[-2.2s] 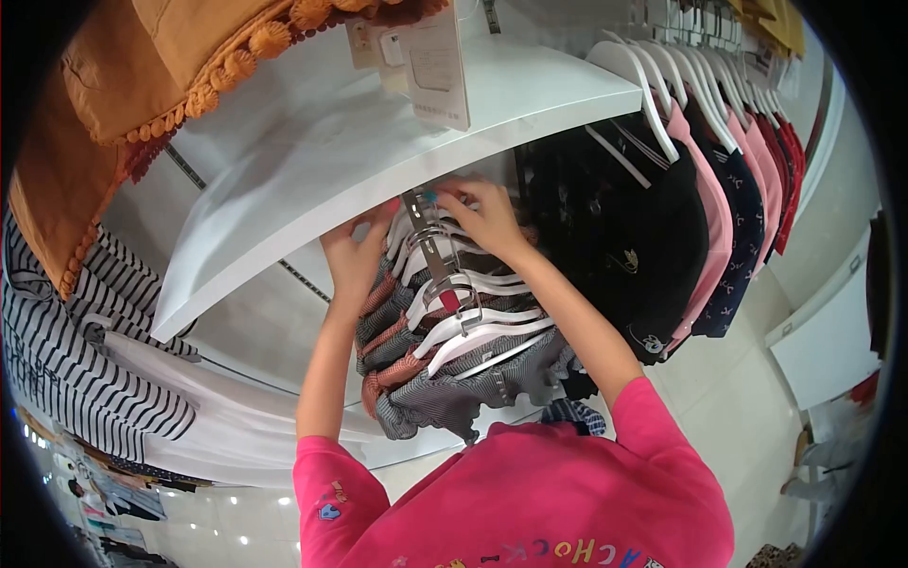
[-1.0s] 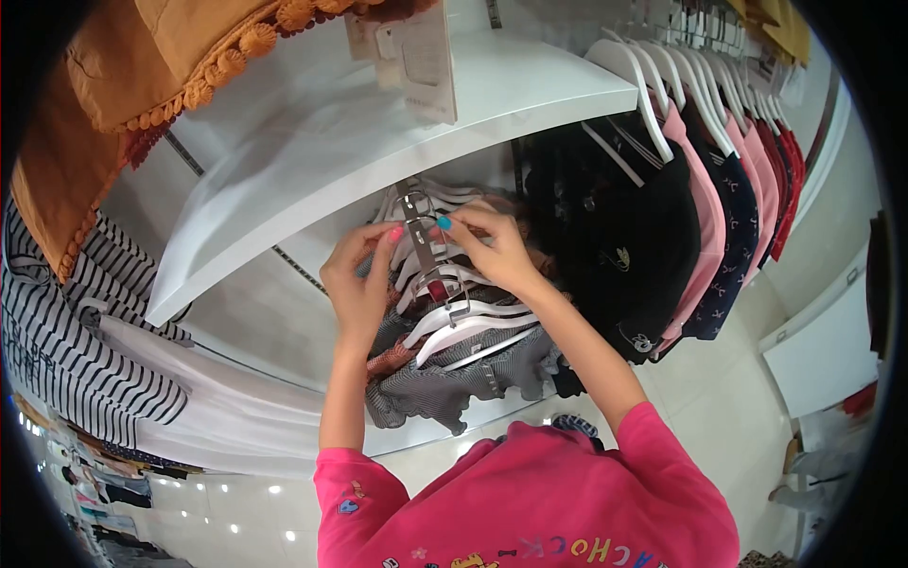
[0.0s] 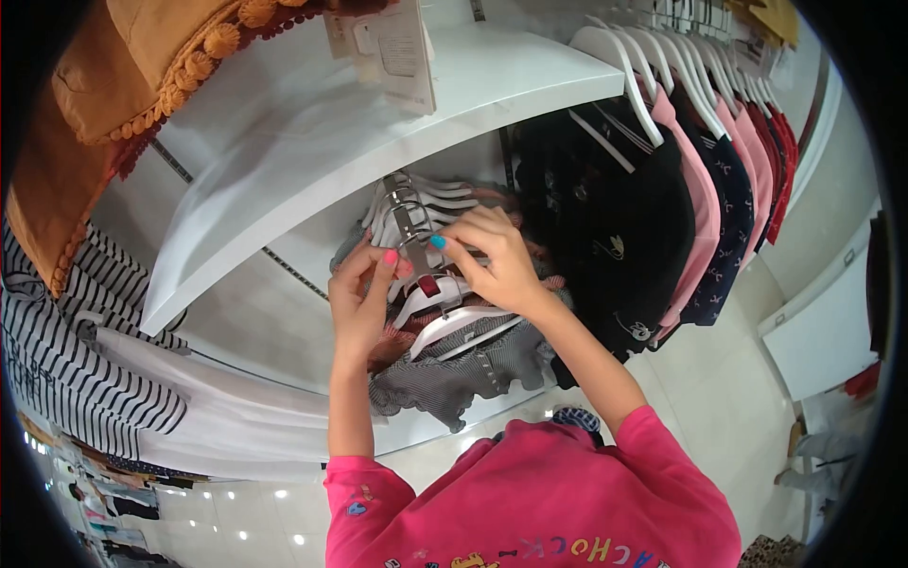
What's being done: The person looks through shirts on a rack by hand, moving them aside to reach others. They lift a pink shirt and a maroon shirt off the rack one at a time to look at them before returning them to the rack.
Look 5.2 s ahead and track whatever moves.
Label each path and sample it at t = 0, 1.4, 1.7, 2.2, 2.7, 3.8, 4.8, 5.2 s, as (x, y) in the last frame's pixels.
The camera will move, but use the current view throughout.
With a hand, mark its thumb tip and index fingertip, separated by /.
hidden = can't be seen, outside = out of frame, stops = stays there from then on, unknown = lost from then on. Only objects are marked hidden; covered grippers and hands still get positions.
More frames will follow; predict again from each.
black polo shirt: (631, 227) (631, 227) (631, 227) (631, 227) (631, 227) (631, 227) (631, 227) (653, 242)
left hand: (391, 252)/(399, 267) (395, 264)/(386, 257) (369, 300)/(361, 294) (701, 264)/(666, 233) (712, 306)/(709, 291) (733, 318)/(735, 310) (716, 334)/(712, 326) (706, 333)/(699, 319)
right hand: (444, 243)/(445, 238) (515, 343)/(517, 294) (581, 367)/(576, 315) (753, 285)/(751, 272) (757, 259)/(760, 251) (742, 291)/(746, 286) (733, 319)/(733, 299) (719, 315)/(725, 308)

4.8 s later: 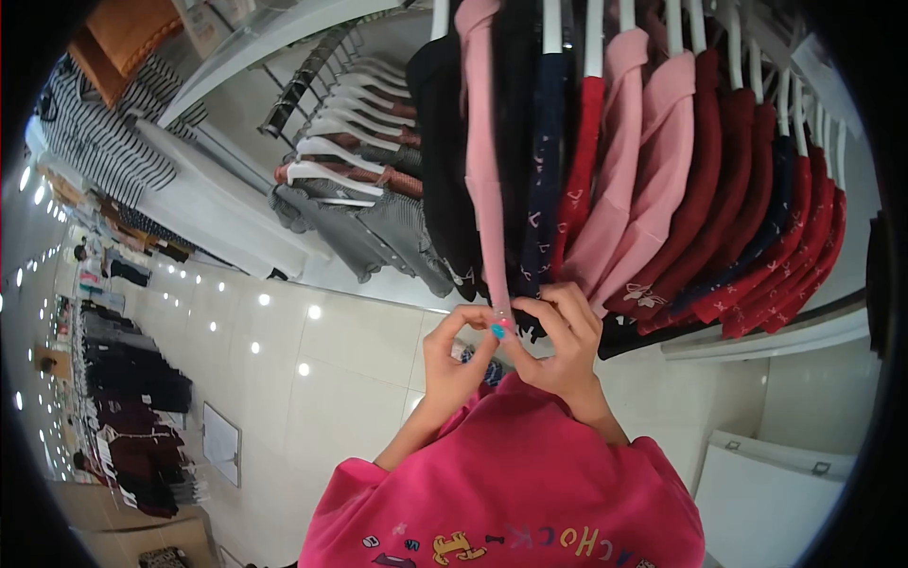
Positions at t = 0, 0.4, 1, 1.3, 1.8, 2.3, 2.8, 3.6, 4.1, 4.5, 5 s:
black polo shirt: (444, 170) (429, 173) (442, 163) (443, 172) (442, 194) (448, 182) (453, 172) (481, 179) (501, 196) (475, 172) (453, 159)
pink polo shirt: (485, 177) (490, 164) (498, 179) (491, 171) (493, 177) (490, 168) (490, 163) (472, 155) (504, 168) (490, 161) (469, 147)
navy patterned shirt: (543, 177) (543, 177) (543, 177) (543, 177) (543, 177) (543, 177) (543, 177) (564, 233) (564, 197) (552, 193) (523, 183)
left hand: (495, 330)/(494, 317) (469, 312)/(447, 280) (451, 269)/(431, 246) (439, 291)/(430, 284) (435, 304)/(441, 292) (448, 303)/(460, 299) (484, 335)/(471, 298) (525, 350)/(507, 351) (542, 358)/(538, 343) (525, 341)/(502, 320) (506, 309)/(501, 306)
right hand: (511, 327)/(523, 304) (509, 312)/(517, 309) (505, 318)/(516, 325) (495, 316)/(477, 301) (498, 317)/(477, 296) (481, 307)/(482, 295) (496, 321)/(499, 309) (553, 369)/(565, 350) (566, 345)/(572, 332) (544, 353)/(550, 336) (515, 354)/(515, 336)

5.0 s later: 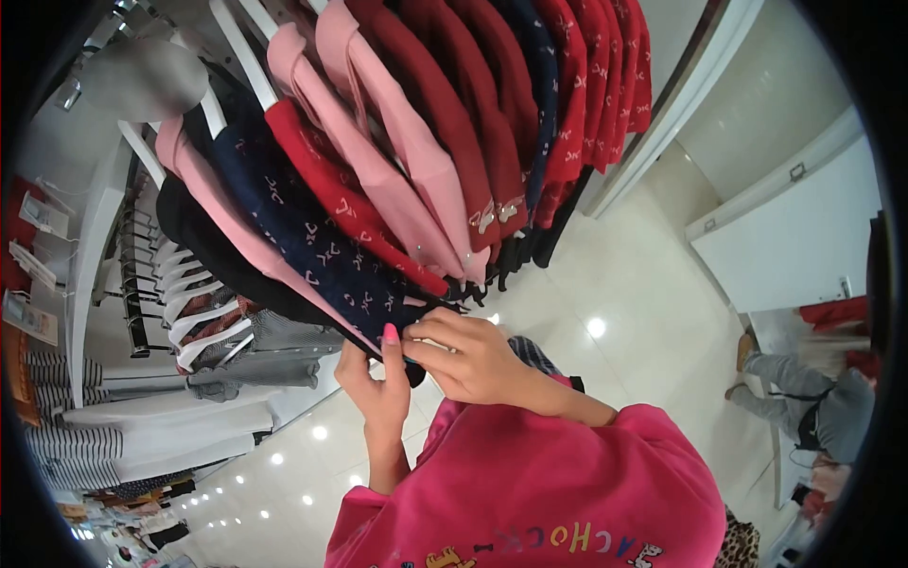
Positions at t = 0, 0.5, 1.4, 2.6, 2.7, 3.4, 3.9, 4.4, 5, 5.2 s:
black polo shirt: (241, 270) (227, 280) (223, 258) (225, 269) (225, 265) (247, 254) (221, 228) (258, 261) (269, 252) (264, 244)
pink polo shirt: (253, 244) (236, 254) (238, 226) (230, 237) (229, 229) (242, 223) (224, 217) (264, 238) (267, 221) (264, 216)
navy patterned shirt: (305, 234) (298, 255) (268, 223) (261, 229) (264, 221) (286, 207) (269, 207) (297, 226) (301, 206) (300, 197)
red patterned shirt: (340, 199) (339, 206) (329, 269) (331, 258) (334, 248) (347, 205) (316, 192) (348, 233) (338, 189) (335, 181)
pink collared shirt: (362, 156) (362, 156) (359, 214) (358, 175) (358, 177) (344, 159) (325, 165) (349, 197) (345, 150) (338, 142)
pink collared shirt: (411, 142) (411, 142) (411, 142) (411, 142) (411, 142) (464, 156) (524, 154) (469, 179) (432, 166) (405, 151)
left hand: (390, 330)/(386, 331) (346, 369)/(349, 371) (373, 348)/(371, 326) (374, 366)/(378, 324) (377, 350)/(380, 312) (434, 272)/(417, 228) (441, 241)/(414, 223) (446, 314)/(442, 321) (462, 286)/(449, 291) (465, 280)/(453, 283)
right hand: (426, 358)/(409, 348) (417, 298)/(424, 286) (417, 375)/(403, 374) (423, 287)/(433, 292) (431, 290)/(445, 293) (535, 277)/(545, 265) (553, 306)/(553, 295) (539, 334)/(534, 323) (508, 271)/(524, 263) (484, 218)/(508, 207)

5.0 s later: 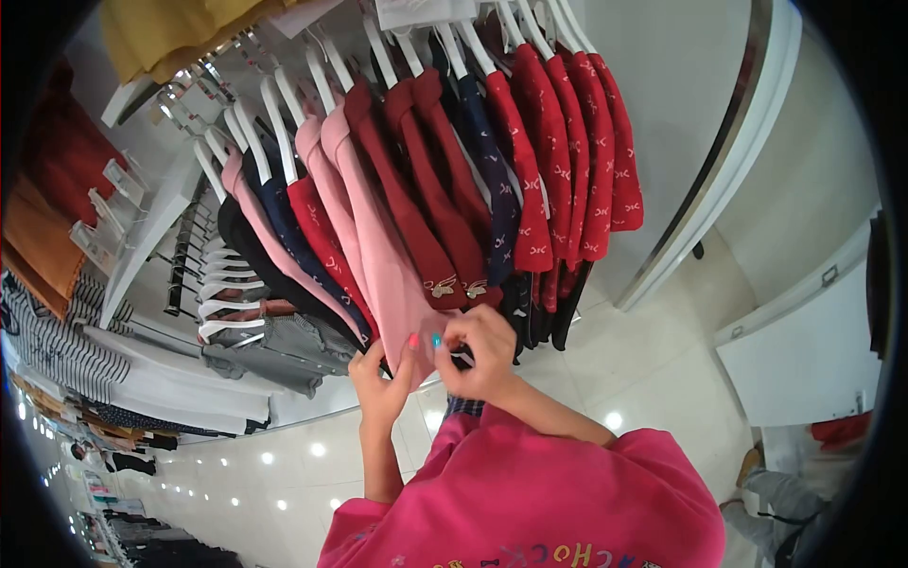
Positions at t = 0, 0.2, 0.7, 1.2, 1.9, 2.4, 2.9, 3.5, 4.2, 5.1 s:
pink collared shirt: (380, 248) (373, 232) (360, 219) (358, 222) (356, 234) (355, 219) (357, 218) (356, 222) (358, 224) (363, 225)
maroon collared shirt: (402, 199) (402, 199) (394, 219) (394, 226) (393, 235) (382, 212) (377, 199) (375, 206) (375, 210) (381, 201)
maroon collared shirt: (437, 192) (437, 192) (437, 192) (436, 192) (442, 206) (427, 229) (418, 235) (415, 234) (419, 241) (419, 229)
maroon collared shirt: (465, 170) (465, 170) (465, 170) (465, 170) (465, 170) (465, 170) (460, 191) (459, 202) (459, 201) (454, 222)
left hand: (411, 343)/(402, 344) (416, 339)/(407, 339) (411, 335)/(412, 343) (411, 333)/(409, 338) (411, 334)/(410, 337) (414, 337)/(412, 342) (414, 328)/(414, 335) (413, 333)/(415, 338) stops
right hand: (444, 340)/(453, 337) (438, 293)/(455, 288) (428, 354)/(419, 338) (464, 284)/(475, 288) (467, 290)/(478, 288) (432, 346)/(434, 338) (473, 296)/(471, 272) (491, 286)/(509, 277) (488, 294)/(507, 291) (455, 344)/(458, 339)

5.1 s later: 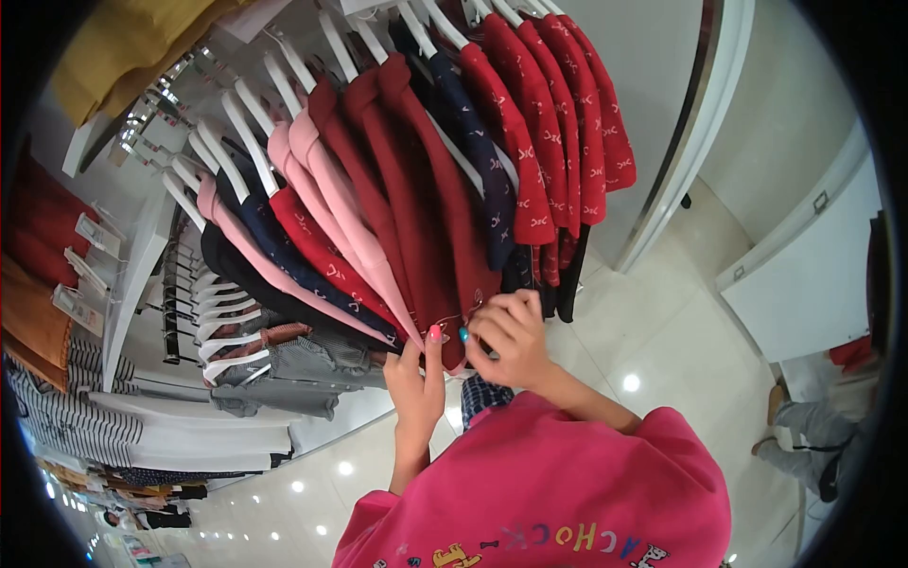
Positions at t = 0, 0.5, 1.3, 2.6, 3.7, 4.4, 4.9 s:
maroon collared shirt: (414, 220) (404, 198) (395, 206) (395, 195) (399, 193) (395, 199) (392, 197)
navy patterned shirt: (482, 159) (482, 159) (507, 163) (472, 159) (482, 157) stops
red patterned shirt: (518, 142) (518, 142) (520, 127) (507, 140) (517, 123) (520, 141) (520, 141)
red patterned shirt: (545, 121) (545, 121) (545, 121) (541, 115) (542, 86) (551, 105) (553, 95)
left hand: (435, 334)/(436, 339) (442, 334)/(437, 348) (439, 328)/(434, 338) (444, 313)/(439, 323) (444, 321)/(437, 331) (444, 323)/(436, 331) (439, 328)/(434, 332)
right hand: (473, 335)/(476, 329) (452, 367)/(451, 353) (568, 226)/(574, 224) (484, 250)/(520, 197) (535, 165)/(549, 142) (549, 182)/(582, 176) (571, 170)/(587, 146)

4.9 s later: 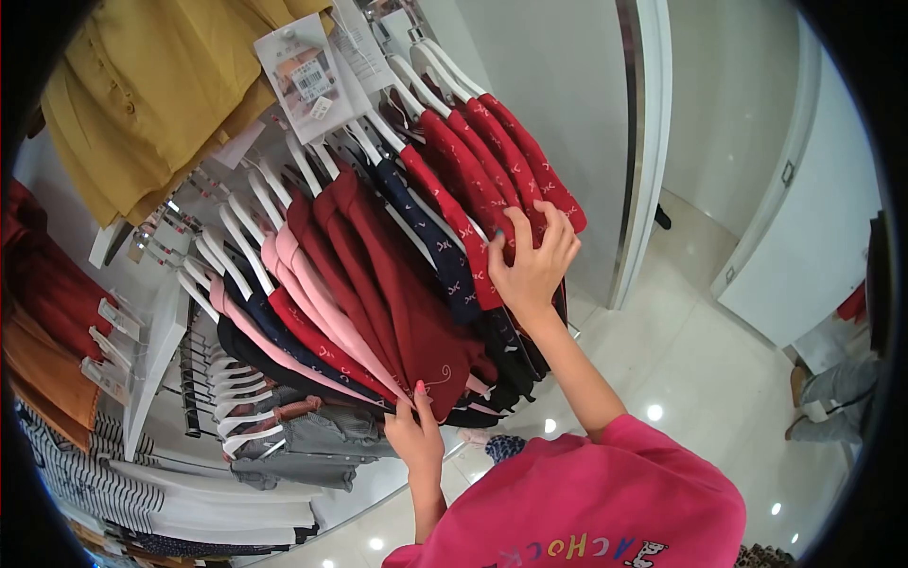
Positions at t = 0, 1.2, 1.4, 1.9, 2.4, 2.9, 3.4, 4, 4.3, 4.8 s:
black polo shirt: (272, 369) (268, 373) (272, 370) (281, 397) (292, 410) (280, 382) (296, 389) (292, 393) (276, 394) (276, 394)
pink polo shirt: (277, 355) (276, 357) (276, 356) (275, 361) (280, 369) (288, 367) (297, 375) (295, 378) (287, 380) (287, 380)
navy patterned shirt: (295, 348) (293, 351) (295, 351) (301, 343) (303, 346) (305, 357) (310, 362) (308, 364) (312, 371) (312, 371)
red patterned shirt: (315, 341) (317, 347) (320, 346) (324, 323) (323, 325) (326, 350) (330, 355) (325, 355) (332, 362) (332, 362)
pink collared shirt: (309, 310) (311, 310) (313, 312) (325, 294) (325, 293) (325, 321) (335, 328) (331, 328) (339, 334) (339, 334)
pink collared shirt: (331, 305) (335, 309) (341, 308) (368, 254) (364, 253) (344, 300) (346, 309) (340, 311) (360, 319) (339, 329)
maroon collared shirt: (343, 284) (345, 287) (349, 286) (370, 249) (363, 245) (356, 299) (368, 308) (361, 305) (365, 289) (365, 289)
maroon collared shirt: (369, 284) (372, 281) (373, 278) (399, 226) (389, 221) (376, 288) (385, 298) (378, 297) (391, 278) (391, 278)
maroon collared shirt: (411, 291) (411, 289) (412, 290) (426, 220) (415, 222) (405, 286) (420, 296) (408, 292) (415, 264) (415, 264)
navy patterned shirt: (433, 241) (433, 241) (433, 241) (428, 216) (437, 245) stops
red patterned shirt: (457, 224) (457, 224) (457, 224) (447, 200) (461, 235) stops
red patterned shirt: (475, 177) (478, 179) (483, 179) (488, 210) stops
left hand: (422, 389)/(420, 393) (419, 395)/(420, 402) (419, 395)/(419, 400) (417, 404)/(408, 398) (418, 407)/(413, 399) (426, 410)/(424, 413) (441, 409)/(439, 413) (439, 413)/(441, 416) (457, 408)/(453, 397) (487, 363)/(475, 364)
right hand: (511, 235)/(517, 212) (521, 260)/(507, 241) (525, 253)/(517, 233) (446, 291)/(451, 244) (429, 425)/(435, 353) (477, 369)/(475, 353) (513, 382)/(507, 369) (567, 426)/(571, 427) (629, 442)/(635, 437) (619, 446)/(619, 446)

